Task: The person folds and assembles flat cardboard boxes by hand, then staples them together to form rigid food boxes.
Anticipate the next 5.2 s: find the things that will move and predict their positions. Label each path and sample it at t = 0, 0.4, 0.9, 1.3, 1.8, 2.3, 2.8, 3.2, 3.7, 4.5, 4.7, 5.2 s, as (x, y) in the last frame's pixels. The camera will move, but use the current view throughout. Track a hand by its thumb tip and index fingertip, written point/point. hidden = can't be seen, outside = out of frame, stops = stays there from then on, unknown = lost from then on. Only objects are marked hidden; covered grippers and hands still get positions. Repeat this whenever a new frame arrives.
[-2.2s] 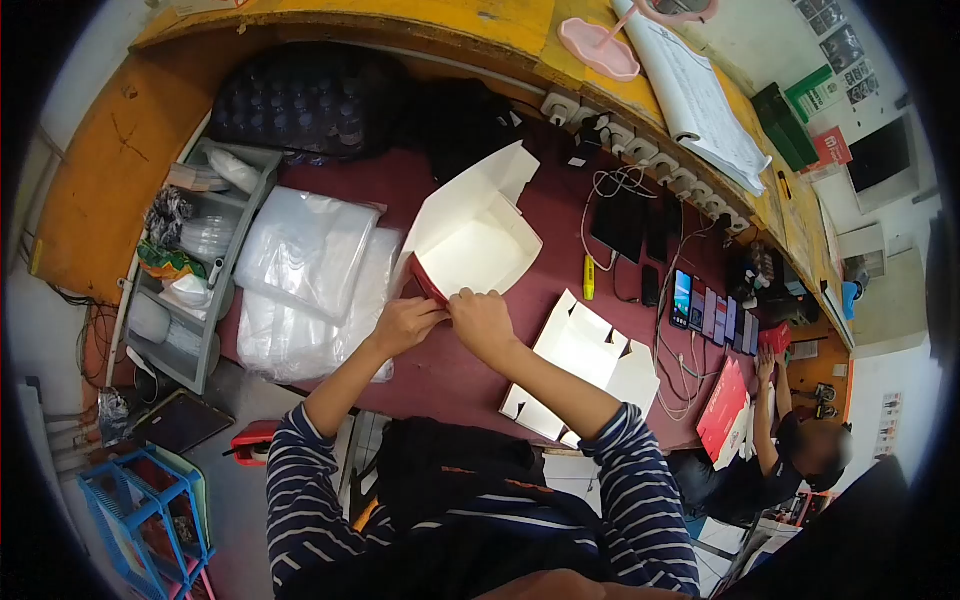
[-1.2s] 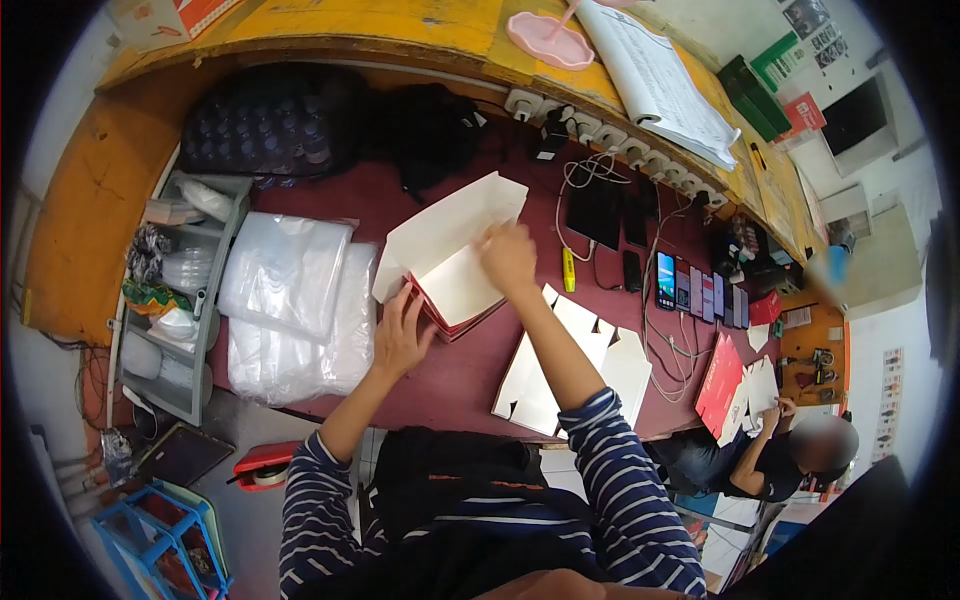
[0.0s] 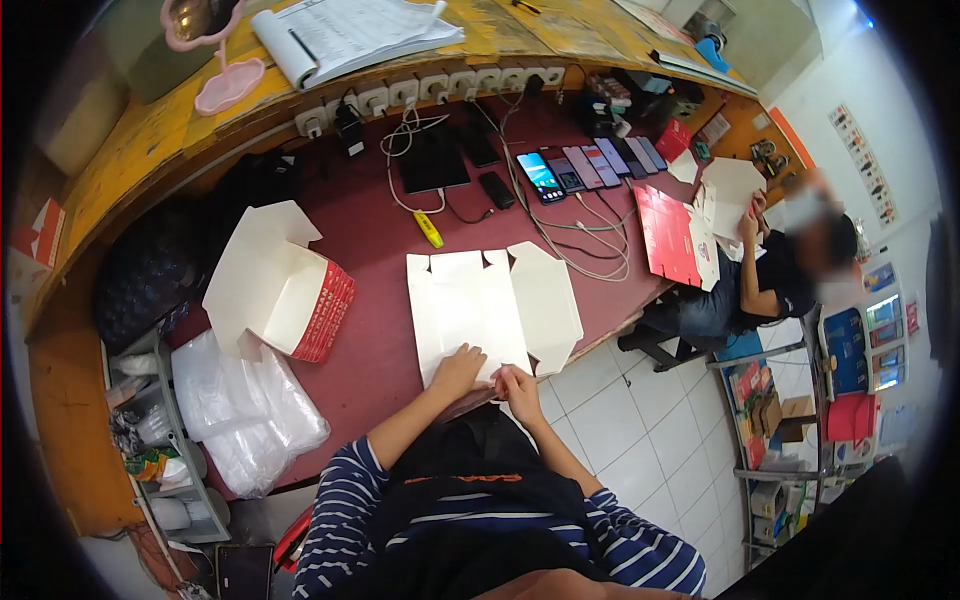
red and white cardboard food box: (483, 315) (482, 269) (497, 310) (513, 309) (520, 308) (483, 300) (481, 293) (455, 277) (437, 292) (468, 298) (437, 314) (307, 292)
left hand: (489, 378)/(484, 355) (465, 317)/(477, 313) (506, 355)/(489, 324) (418, 315)/(471, 303) (431, 308)/(464, 303) (433, 348)/(474, 340) (459, 345)/(459, 329) (422, 336)/(414, 315) (424, 342)/(405, 317) (424, 346)/(428, 358) (429, 349)/(433, 367) (292, 354)/(294, 339)
right hand: (505, 368)/(493, 377) (495, 371)/(473, 371) (554, 349)/(563, 347) (558, 350)/(568, 333) (490, 388)/(494, 353) (564, 341)/(550, 330) (570, 309)/(559, 293) (559, 310)/(554, 293) (503, 328)/(518, 316) (483, 332)/(488, 309) (460, 343)/(469, 315) (324, 386)/(335, 359)

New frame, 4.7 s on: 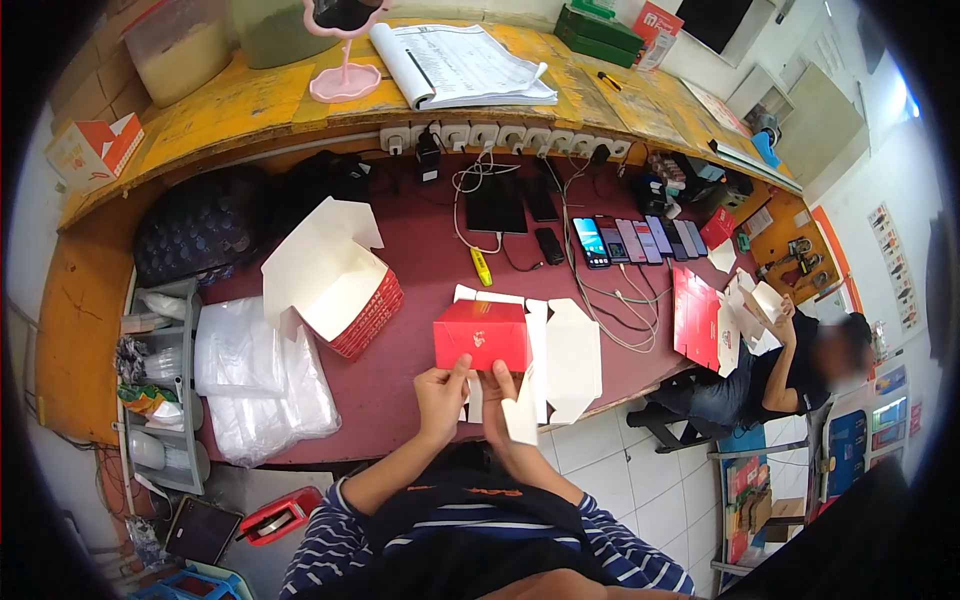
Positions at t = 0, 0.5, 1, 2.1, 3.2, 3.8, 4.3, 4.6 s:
stack of nested red and white food boxes: (338, 285) (338, 285) (338, 285) (356, 279) (383, 286) (319, 288) (335, 285) (335, 285)
red and white cardboard food box: (485, 337) (364, 289) (307, 266) (337, 270) (375, 274) (311, 279) (324, 273) (324, 273)
red and white cardboard food box: (558, 357) (558, 357) (558, 357) (558, 357) (558, 357) (558, 357) (531, 341) (592, 342)
left hand: (472, 365)/(470, 382) (340, 338)/(344, 327) (314, 346)/(309, 335) (331, 351)/(333, 335) (394, 345)/(367, 326) (341, 348)/(313, 336) (501, 421)/(511, 384) (509, 368)/(507, 373)
right hand: (502, 364)/(514, 343) (363, 375)/(380, 353) (296, 335)/(308, 326) (323, 326)/(327, 321) (389, 234)/(408, 224) (433, 251)/(442, 253) (538, 385)/(531, 387) (521, 426)/(510, 434)

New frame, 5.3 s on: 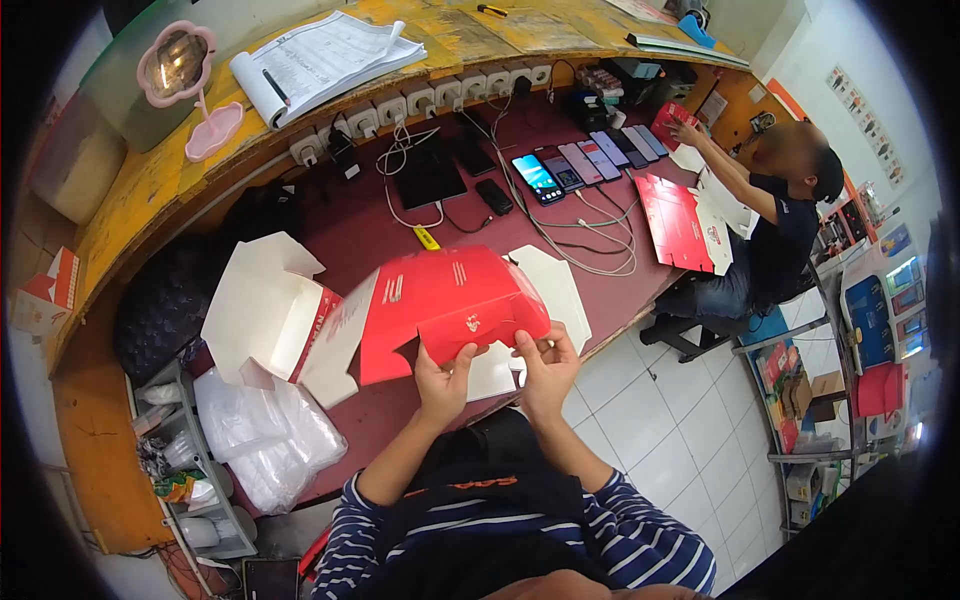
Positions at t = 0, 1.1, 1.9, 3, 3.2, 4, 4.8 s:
red and white cardboard food box: (442, 307) (500, 296) (512, 326) (485, 302) (491, 301) (292, 314) (257, 328)
left hand: (474, 344)/(458, 323) (413, 317)/(455, 310) (443, 363)/(460, 332) (428, 328)/(431, 308) (445, 343)/(452, 338) (290, 385)/(288, 364) (301, 398)/(302, 391)
right hand: (515, 333)/(526, 329) (488, 384)/(486, 378) (527, 338)/(529, 326) (506, 317)/(517, 300) (502, 321)/(517, 297) (322, 396)/(329, 381) (299, 382)/(307, 371)

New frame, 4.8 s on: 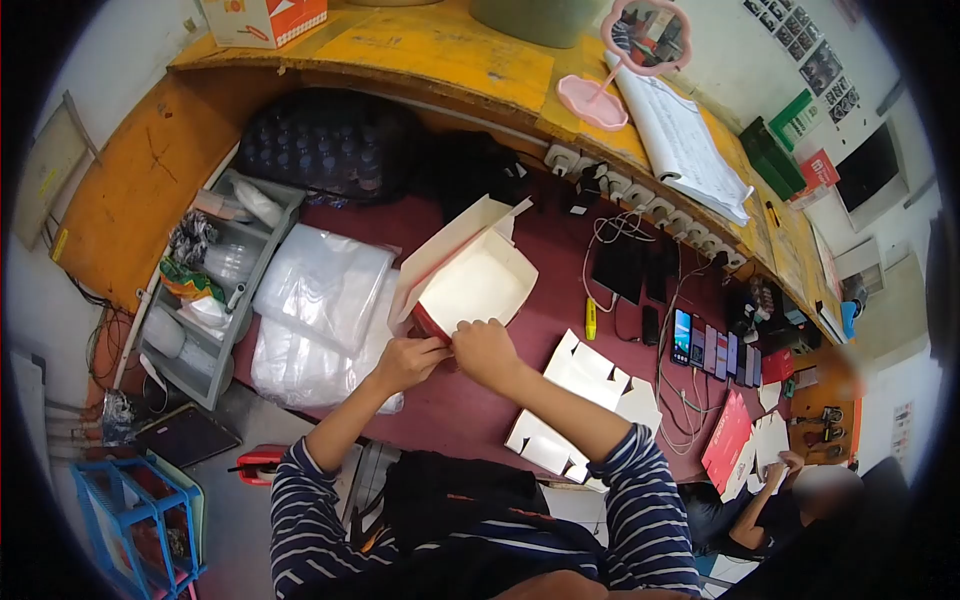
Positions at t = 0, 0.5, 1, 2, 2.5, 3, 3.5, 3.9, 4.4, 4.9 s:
stack of nested red and white food boxes: (450, 285) (485, 289) (491, 294) (515, 307) stops
red and white cardboard food box: (471, 277) (487, 285) (494, 286) (494, 277) stops
red and white cardboard food box: (585, 405) (585, 405) (585, 405) (588, 411) (627, 404) (647, 412) (638, 425) (661, 450) (588, 446) (638, 449)
left hand: (439, 359)/(448, 357) (429, 339)/(433, 323) (494, 360)/(482, 332) (570, 441)/(565, 441) (640, 448)/(647, 431) (651, 463)/(659, 437) (651, 472)/(658, 445) (644, 461)/(653, 437) (582, 384)/(587, 391) (627, 444)/(646, 462)
right hand: (452, 347)/(468, 345) (446, 329)/(451, 331) (522, 246)/(530, 246) (563, 472)/(546, 482) (672, 485)/(665, 470) (692, 491)/(696, 484) (677, 483)/(679, 475) (648, 505)/(665, 495) (680, 494)/(667, 478) (672, 477)/(680, 463)

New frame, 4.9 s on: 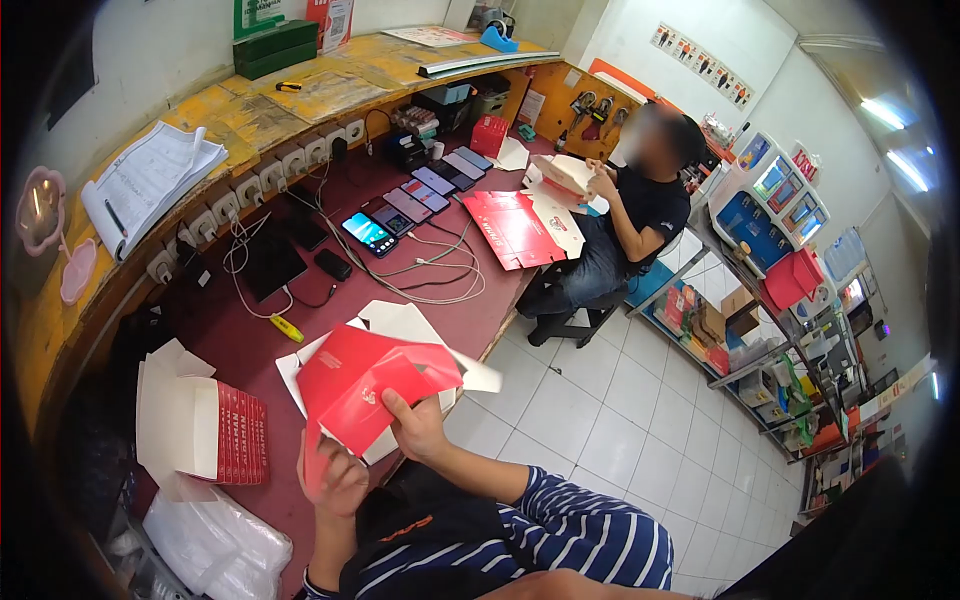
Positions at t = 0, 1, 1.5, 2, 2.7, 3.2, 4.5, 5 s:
stack of nested red and white food boxes: (202, 424) (202, 424) (202, 424) (202, 424) (202, 424) (202, 424) (181, 433) (176, 434)
red and white cardboard food box: (372, 387) (293, 348) (329, 359) (325, 396) (151, 435) (162, 433) (166, 430) (155, 430)
left hand: (298, 437)/(312, 438) (309, 410)/(292, 396) (270, 422)/(284, 419) (329, 447)/(313, 454) (220, 493)/(208, 487) (219, 494)/(215, 487) (232, 469)/(207, 477) (353, 444)/(339, 425)
right hand: (382, 395)/(380, 374) (367, 383)/(370, 356) (343, 379)/(353, 360) (330, 387)/(331, 365) (192, 489)/(198, 474) (214, 481)/(217, 467) (189, 330)/(197, 332) (393, 373)/(392, 374)

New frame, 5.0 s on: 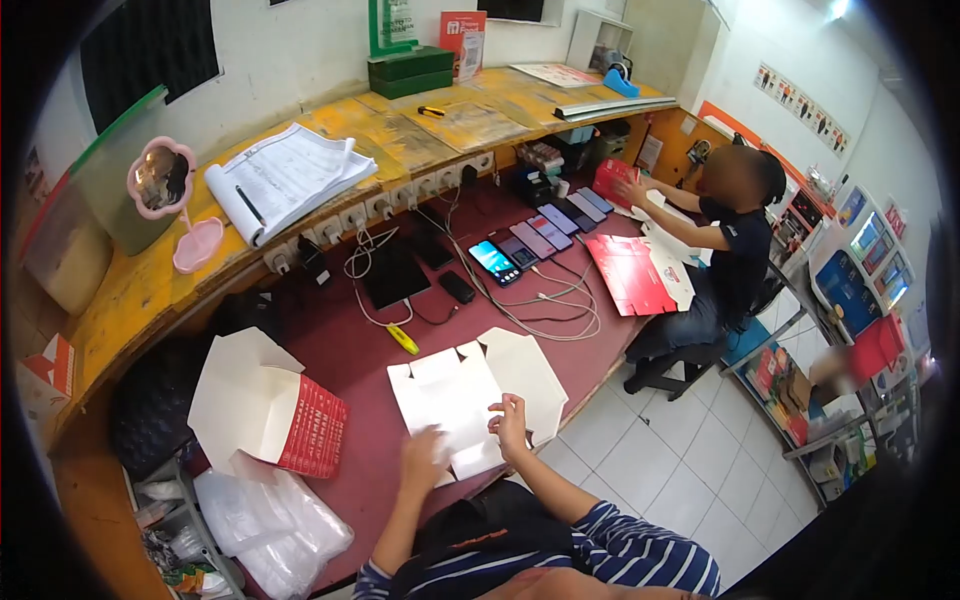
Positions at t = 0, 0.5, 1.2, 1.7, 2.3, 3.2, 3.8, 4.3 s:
red and white cardboard food box: (473, 402) (478, 399) (471, 383) (439, 389) (443, 373) (507, 361) (426, 382) (445, 378)
left hand: (453, 457)/(443, 438) (446, 417)/(453, 419) (465, 411)/(475, 418) (470, 415)/(457, 397) (457, 414)/(439, 397) (401, 411)/(429, 394) (421, 438)/(451, 441) (426, 424)/(420, 411)
right hand: (507, 398)/(505, 399) (508, 444)/(496, 455) (495, 485)/(483, 502) (589, 376)/(565, 373) (509, 401)/(516, 391) (449, 450)/(456, 417) (493, 398)/(481, 396) (508, 385)/(500, 373)

